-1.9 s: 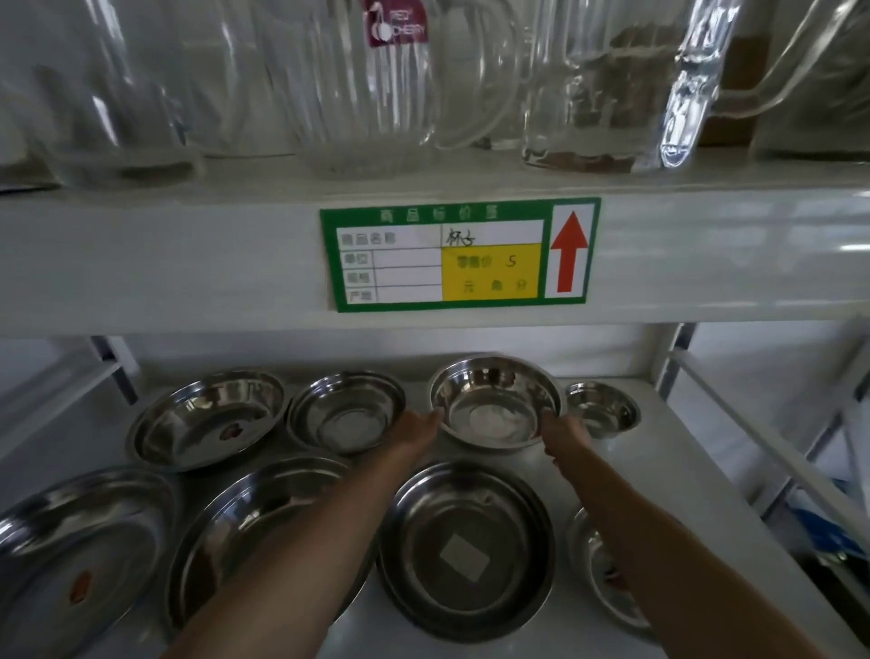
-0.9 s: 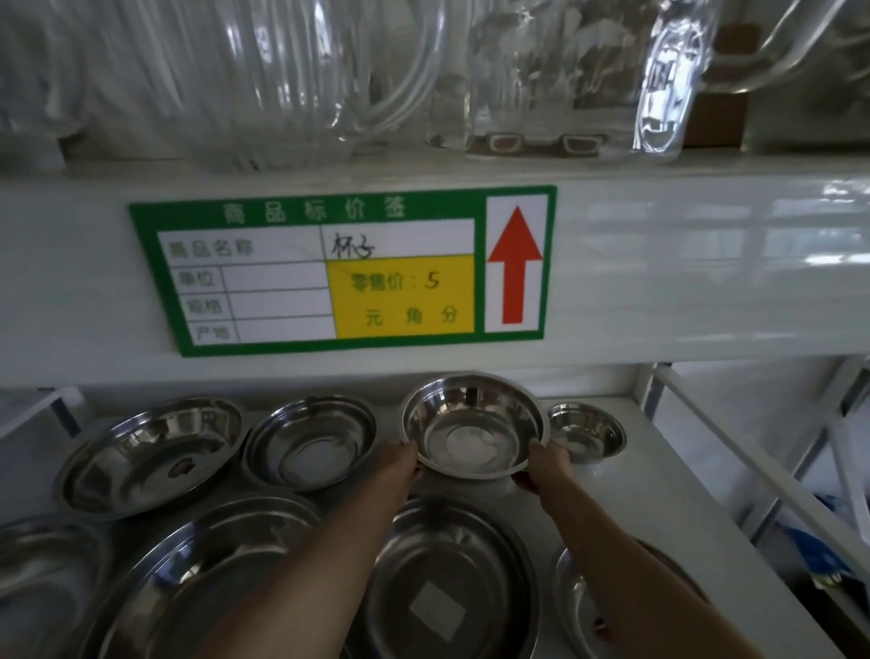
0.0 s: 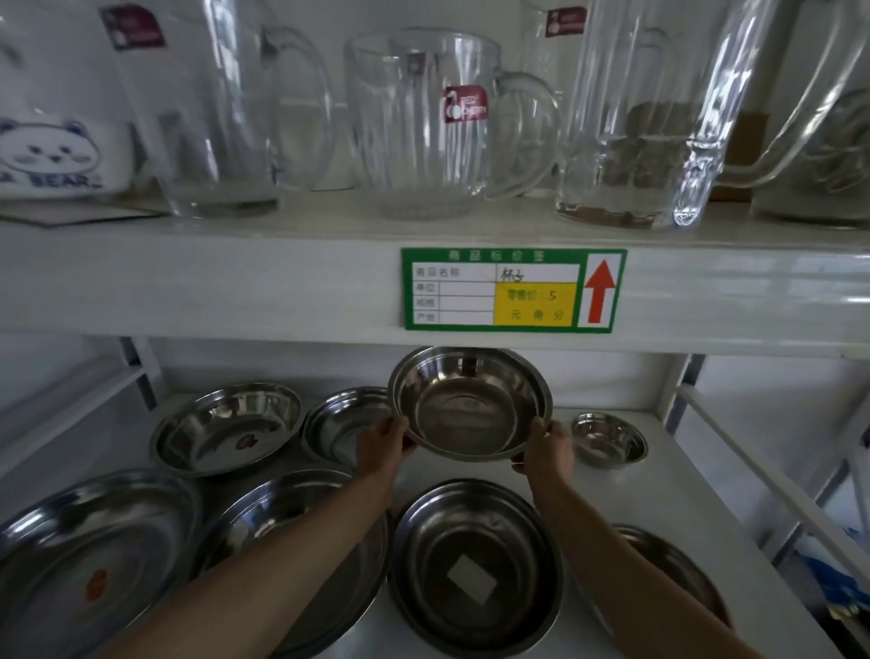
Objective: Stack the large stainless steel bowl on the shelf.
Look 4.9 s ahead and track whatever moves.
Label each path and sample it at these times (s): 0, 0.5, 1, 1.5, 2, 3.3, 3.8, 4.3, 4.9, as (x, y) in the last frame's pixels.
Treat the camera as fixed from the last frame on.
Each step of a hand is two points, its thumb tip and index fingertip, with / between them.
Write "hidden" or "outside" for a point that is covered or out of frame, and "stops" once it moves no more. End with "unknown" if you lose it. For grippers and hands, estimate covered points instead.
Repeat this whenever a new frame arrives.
plain deep steel bowl: (470, 402) (412, 409) (328, 472) (314, 522) (327, 536) (337, 542) (356, 558) stops
left hand: (406, 422)/(415, 423) (323, 442)/(336, 449) (200, 521)/(215, 520) (162, 592)/(166, 611) (178, 605)/(181, 614) (169, 583)/(170, 598) (150, 456)/(154, 478) (137, 427)/(146, 449) (160, 411)/(152, 439)
right hand: (540, 420)/(531, 427) (490, 422)/(476, 446) (399, 493)/(390, 514) (361, 550)/(367, 555) (368, 559)/(376, 575) (349, 510)/(359, 510) (272, 440)/(276, 461) (266, 437)/(276, 445) (263, 439)/(269, 444)

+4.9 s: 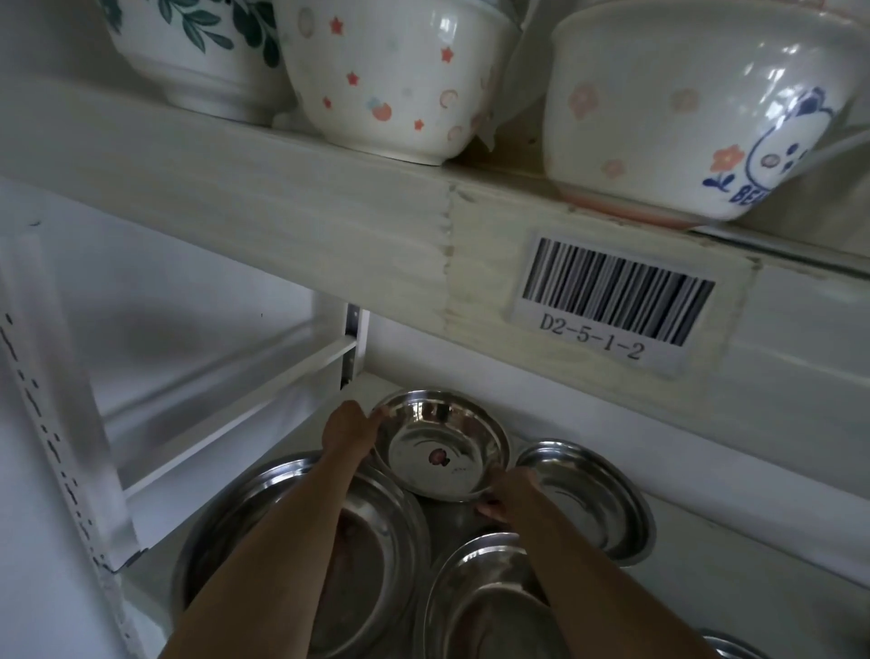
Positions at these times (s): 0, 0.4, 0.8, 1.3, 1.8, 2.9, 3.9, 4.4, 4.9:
steel bowl with flower sticker: (439, 446) (439, 446) (438, 438) (454, 415) (508, 457) outside stops
left hand: (385, 402)/(365, 425) (384, 412)/(364, 428) (379, 413)/(371, 431) (382, 394)/(375, 403) (421, 439)/(411, 445) outside outside outside (551, 592)/(550, 607)
right hand: (480, 475)/(485, 484) (484, 474)/(487, 478) (485, 476)/(485, 484) (512, 449)/(506, 467) (593, 501)/(577, 520) outside outside outside (700, 638)/(694, 658)

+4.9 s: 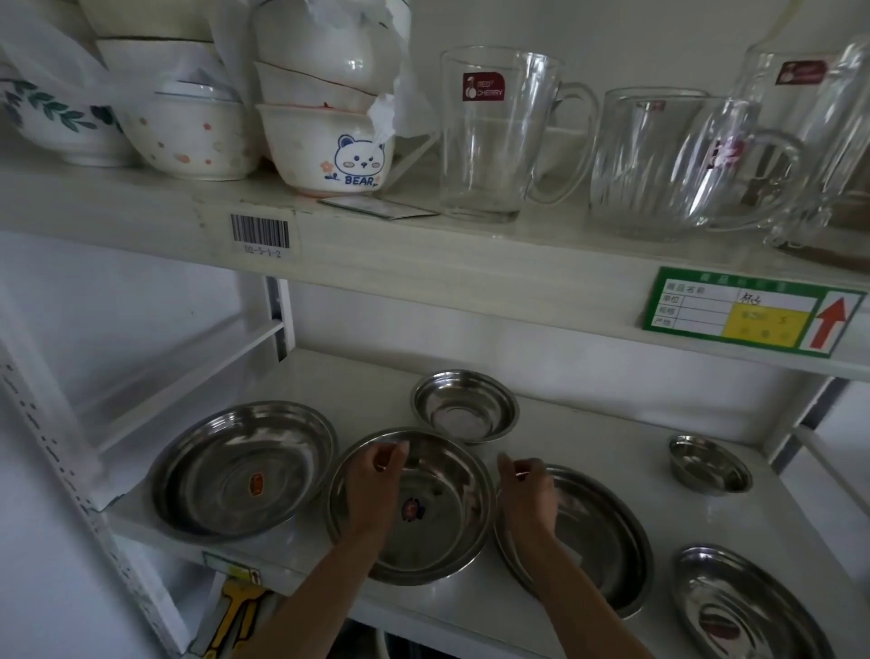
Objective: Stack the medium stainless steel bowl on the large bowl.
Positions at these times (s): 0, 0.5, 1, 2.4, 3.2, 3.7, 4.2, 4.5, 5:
medium wide-rimmed steel bowl: (465, 406) (465, 406) (464, 404) (492, 380) (570, 423) (586, 506) (581, 529) (581, 534) (573, 538)
left hand: (404, 446)/(405, 455) (438, 394)/(432, 404) (428, 380)/(405, 388) (448, 370)/(447, 381) (508, 424)/(511, 429) (527, 519)/(535, 512) (529, 543)/(533, 544) (531, 550)/(531, 545) (527, 558)/(509, 550)
right hand: (504, 456)/(507, 471) (515, 414)/(509, 437) (508, 411)/(510, 428) (534, 398)/(524, 405) (636, 457)/(627, 478) (666, 529)/(658, 545) (655, 542)/(649, 550) (659, 546)/(653, 552) (646, 552)/(653, 556)

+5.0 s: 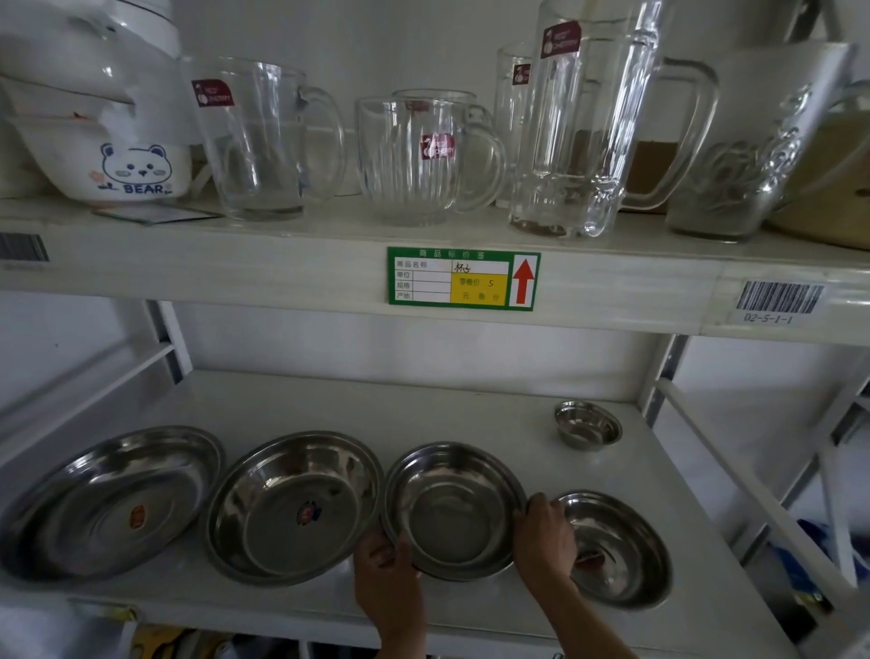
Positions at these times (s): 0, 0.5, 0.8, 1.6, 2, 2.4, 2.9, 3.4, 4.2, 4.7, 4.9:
tiny steel bowl: (587, 425) (587, 425) (587, 425) (587, 425) (587, 425) (587, 425) (586, 425) (625, 440) (707, 527) (718, 558) (719, 563)
left hand: (409, 537)/(393, 532) (416, 544)/(402, 536) (416, 543)/(399, 553) (490, 448)/(499, 466) (519, 425)/(529, 443) (535, 431)/(543, 452) (539, 433)/(547, 453) (555, 439)/(561, 461) (596, 431)/(600, 454) (582, 435)/(589, 457) (568, 442)/(574, 464)
right hand: (521, 510)/(529, 513) (541, 520)/(536, 516) (532, 516)/(536, 514) (563, 449)/(565, 473) (620, 435)/(619, 457) (613, 433)/(609, 452) (595, 451)/(594, 455) (641, 462)/(634, 467) (726, 565)/(719, 568) (738, 602)/(728, 606) (737, 605)/(729, 613)

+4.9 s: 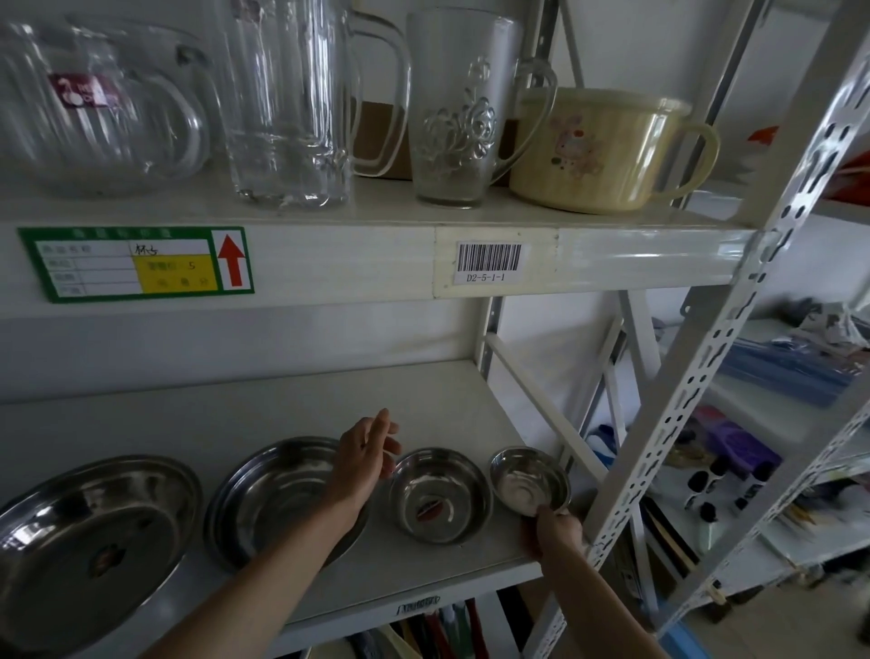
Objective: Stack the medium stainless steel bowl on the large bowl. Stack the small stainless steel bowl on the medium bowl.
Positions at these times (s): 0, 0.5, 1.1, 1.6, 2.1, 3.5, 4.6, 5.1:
steel bowl with flower sticker: (84, 554) (84, 554) (84, 554) (84, 554) (84, 554) (62, 519) outside outside
left hand: (385, 412)/(397, 430) (385, 415)/(398, 434) (326, 417)/(342, 433) (171, 438)/(194, 455) outside outside outside outside
right hand: (539, 511)/(534, 520) (551, 510)/(543, 535) (485, 414)/(472, 439) (315, 409)/(302, 434) (169, 439)/(175, 471) (149, 433)/(150, 444) outside outside

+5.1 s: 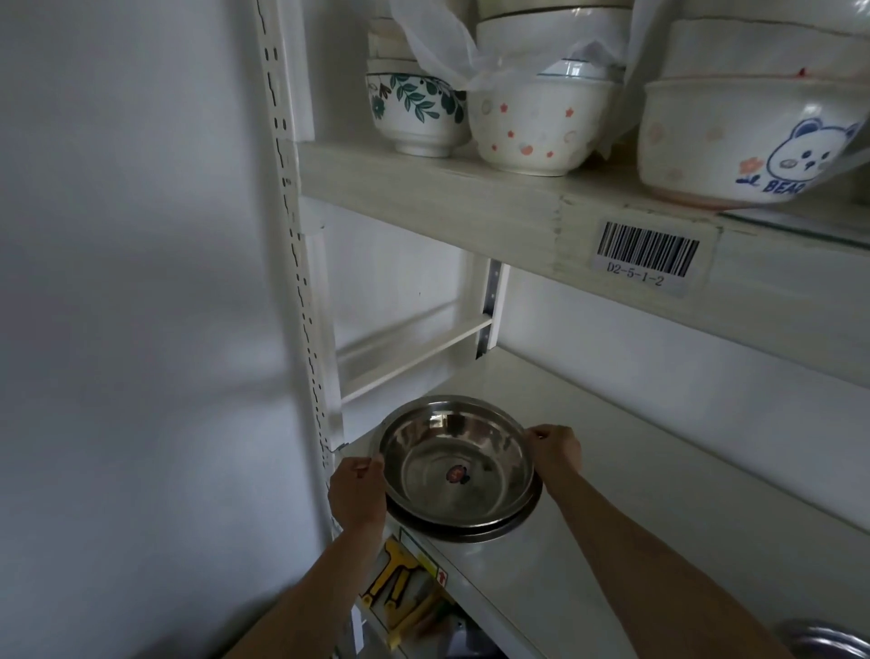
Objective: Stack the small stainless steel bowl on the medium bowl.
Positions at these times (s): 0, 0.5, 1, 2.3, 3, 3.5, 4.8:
steel bowl with flower sticker: (457, 465) (455, 462) (454, 465) (551, 517) (594, 567) stops
medium wide-rimmed steel bowl: (824, 643) (824, 643) (824, 643) (824, 643) (824, 643) (824, 643) outside
wide steel basin with orange sticker: (455, 486) (455, 486) (455, 486) (552, 535) (594, 587) stops
left hand: (376, 458)/(383, 467) (380, 456)/(379, 466) (379, 456)/(364, 462) (463, 465)/(463, 497) (507, 488)/(498, 513) (518, 468)/(505, 464) outside
right hand: (527, 435)/(520, 438) (528, 434)/(524, 438) (522, 433)/(535, 435) (649, 530)/(649, 548) (712, 605)/(709, 625) (720, 582)/(737, 581) outside

